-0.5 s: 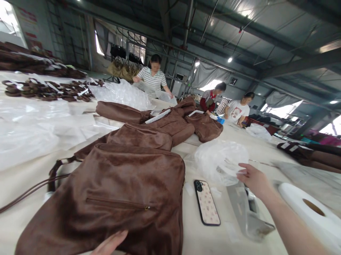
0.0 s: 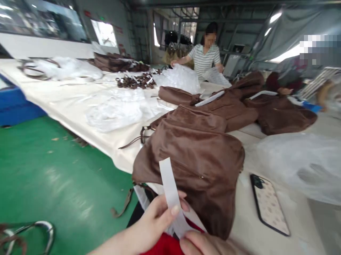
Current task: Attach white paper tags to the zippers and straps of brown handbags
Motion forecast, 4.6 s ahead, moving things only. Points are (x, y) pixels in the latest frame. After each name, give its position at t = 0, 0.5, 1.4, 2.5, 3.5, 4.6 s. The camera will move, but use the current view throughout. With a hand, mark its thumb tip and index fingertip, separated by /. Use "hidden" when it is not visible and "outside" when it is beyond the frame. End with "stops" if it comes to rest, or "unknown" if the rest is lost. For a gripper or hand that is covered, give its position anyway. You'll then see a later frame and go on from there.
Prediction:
brown leather handbag: (192, 170) (192, 170) (192, 170) (204, 164) (171, 174) (170, 171)
white paper strip: (172, 196) (109, 228) (139, 173) (171, 148) outside (111, 234)
left hand: (174, 201)/(184, 196) (125, 190)/(122, 199) (140, 171)/(137, 179) (175, 176)/(169, 148) (113, 221)/(109, 229) (115, 242)/(110, 244)

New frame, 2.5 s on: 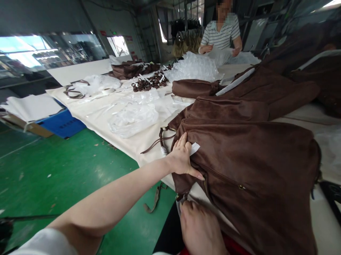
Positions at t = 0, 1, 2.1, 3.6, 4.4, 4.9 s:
brown leather handbag: (250, 176) (213, 205) (211, 192) (238, 179) (242, 178) (243, 178)
white paper strip: (194, 149) outside (142, 250) (160, 227) (167, 211) (168, 209)
left hand: (203, 183)/(192, 148) (142, 237)/(140, 244) outside (159, 223)/(154, 241) (168, 209)/(164, 225) (169, 206)/(165, 222)
right hand: (187, 212)/(183, 216) (172, 219)/(174, 214) (171, 215)/(174, 210) (181, 209)/(181, 193) (184, 207)/(179, 197) (183, 204)/(178, 197)

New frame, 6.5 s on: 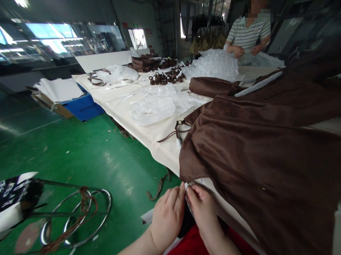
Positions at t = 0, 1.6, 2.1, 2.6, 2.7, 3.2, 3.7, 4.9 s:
brown leather handbag: (261, 171) (263, 172) (263, 172) (263, 172) (263, 172) (251, 169) (252, 170) (258, 172)
white paper strip: (185, 187) hidden hidden (184, 188) (183, 189) (183, 189) (158, 223) (183, 190)
piece of clear tape: hidden hidden hidden (206, 221) (189, 198) (182, 191) hidden hidden

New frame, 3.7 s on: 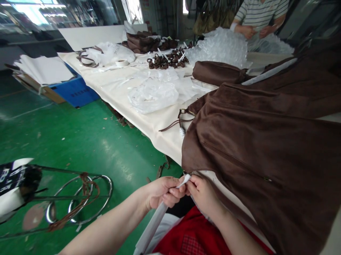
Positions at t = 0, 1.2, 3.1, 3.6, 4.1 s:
brown leather handbag: (266, 163) (268, 164) (253, 139) (237, 133) (226, 142)
white paper strip: (163, 209) (185, 179) (206, 176) (257, 216) (259, 222)
left hand: (185, 181)/(179, 192) (184, 181)/(180, 189) (257, 17)/(238, 45) outside/(312, 154) (305, 240)/(308, 233)

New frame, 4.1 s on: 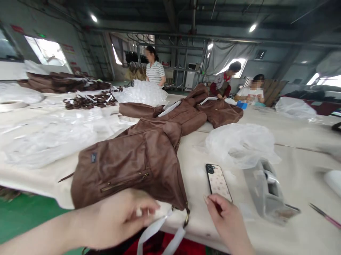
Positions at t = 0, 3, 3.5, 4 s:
white paper strip: hidden (213, 170) (194, 180) (194, 173)
white paper strip: hidden (205, 175) (193, 197) (193, 197)
right hand: (205, 199)/(207, 210) (210, 208)/(209, 194) (196, 194)/(195, 189) (195, 197)/(192, 197)

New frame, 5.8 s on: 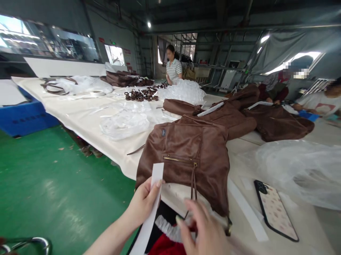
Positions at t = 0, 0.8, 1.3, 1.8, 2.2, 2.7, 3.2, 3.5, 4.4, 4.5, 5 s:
white paper strip: (150, 209) (140, 221) (155, 215) (164, 214) (173, 198) (174, 194) (171, 200) (171, 197) (189, 173) (189, 174) (173, 183)
left hand: (164, 184)/(165, 188) (155, 209)/(147, 217) (155, 221)/(154, 229) (163, 222)/(160, 226) (175, 197)/(164, 210) (181, 185)/(173, 197) (181, 187)/(171, 200) (186, 177)/(179, 188) (194, 166)/(192, 173) (195, 166)/(192, 172) (194, 166)/(193, 170)
right hand: (185, 209)/(188, 196) (182, 198)/(183, 196) (190, 191)/(191, 188) (190, 190)/(190, 190) (191, 179)/(186, 181) (190, 176)/(193, 173) (199, 178)/(190, 167) (198, 179)/(189, 168) (199, 178)/(196, 163) (199, 178)/(195, 164) (197, 167)/(192, 173)

